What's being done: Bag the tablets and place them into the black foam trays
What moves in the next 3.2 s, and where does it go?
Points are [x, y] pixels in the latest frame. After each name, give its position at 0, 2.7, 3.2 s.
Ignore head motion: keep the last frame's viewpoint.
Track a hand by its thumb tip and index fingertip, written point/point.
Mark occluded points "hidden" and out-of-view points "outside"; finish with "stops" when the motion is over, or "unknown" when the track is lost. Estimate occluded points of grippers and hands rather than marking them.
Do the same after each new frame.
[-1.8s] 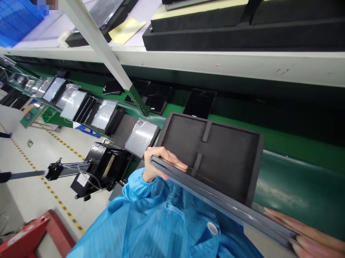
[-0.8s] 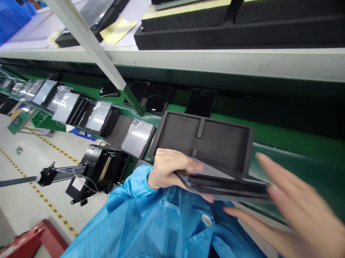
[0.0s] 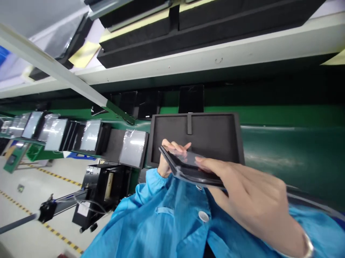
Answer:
tablet with white settings screen: [189, 163] [210, 165] [204, 170]
tablet with colorful lock screen: [188, 176] [209, 173] [206, 187]
left hand: [169, 150]/[170, 151] [170, 160]/[166, 152] [172, 171]/[172, 164]

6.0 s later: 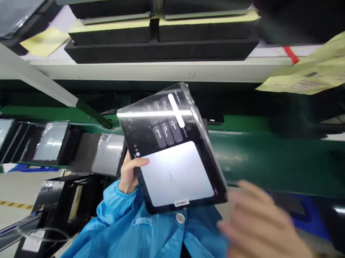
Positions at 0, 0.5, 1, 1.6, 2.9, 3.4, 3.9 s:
tablet with white settings screen: hidden [169, 148] [158, 151] [147, 141] [163, 150] [160, 150] [151, 143]
tablet with colorful lock screen: hidden hidden [207, 149] [191, 143] hidden hidden [185, 145]
right hand: [209, 233]/[220, 217] [226, 183]/[232, 150] [214, 166]/[218, 147] [202, 152]/[204, 144] [218, 160]/[220, 151] [212, 142]/[204, 146] [203, 151]/[205, 151]

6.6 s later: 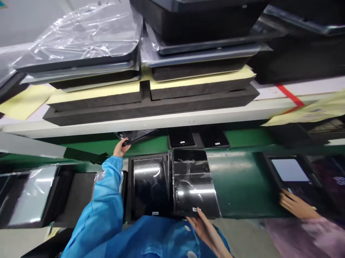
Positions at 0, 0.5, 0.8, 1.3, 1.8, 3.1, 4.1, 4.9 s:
gray tablet in clear plastic: [136, 135] [140, 185] [149, 193] [153, 196] [152, 192] [152, 187] [152, 182] [152, 182]
gray tablet in clear plastic: [181, 137] [181, 137] [181, 137] [181, 137] [181, 137] [181, 137] hidden [212, 137]
left hand: [125, 137]/[126, 138] [147, 206]/[146, 203] [156, 209]/[165, 210] [165, 177]/[161, 166] [165, 158]/[171, 152] [173, 164]/[170, 159] [206, 193]/[203, 175] [201, 135]/[183, 125]
right hand: [198, 207]/[183, 215] [177, 158]/[180, 151] [175, 162]/[177, 155] [173, 158]/[175, 154] [174, 159]/[175, 154] [176, 159]/[179, 156] unknown

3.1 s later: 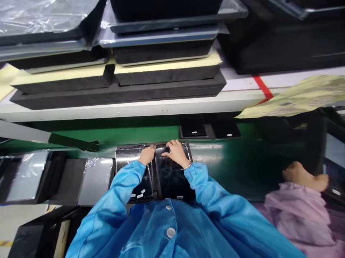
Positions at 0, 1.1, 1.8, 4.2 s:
gray tablet in clear plastic: [134, 172] [133, 167] [133, 167] [139, 206]
gray tablet in clear plastic: [192, 126] hidden [195, 129] [202, 233]
left hand: [159, 152]/[157, 148] [185, 178]/[185, 163] [184, 125]/[170, 116] [126, 199]/[117, 175]

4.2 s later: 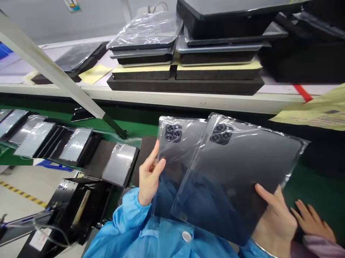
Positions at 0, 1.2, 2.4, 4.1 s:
gray tablet in clear plastic: [177, 161] [184, 162] [177, 149] [179, 150]
gray tablet in clear plastic: [234, 179] [232, 188] [224, 183] [233, 186]
left hand: [164, 158]/[157, 142] [175, 177]/[176, 160] [180, 165]/[180, 153] [202, 204]/[212, 215]
right hand: [248, 183]/[254, 170] [257, 193]/[258, 181] [231, 188]/[251, 175] [236, 195]/[257, 180]

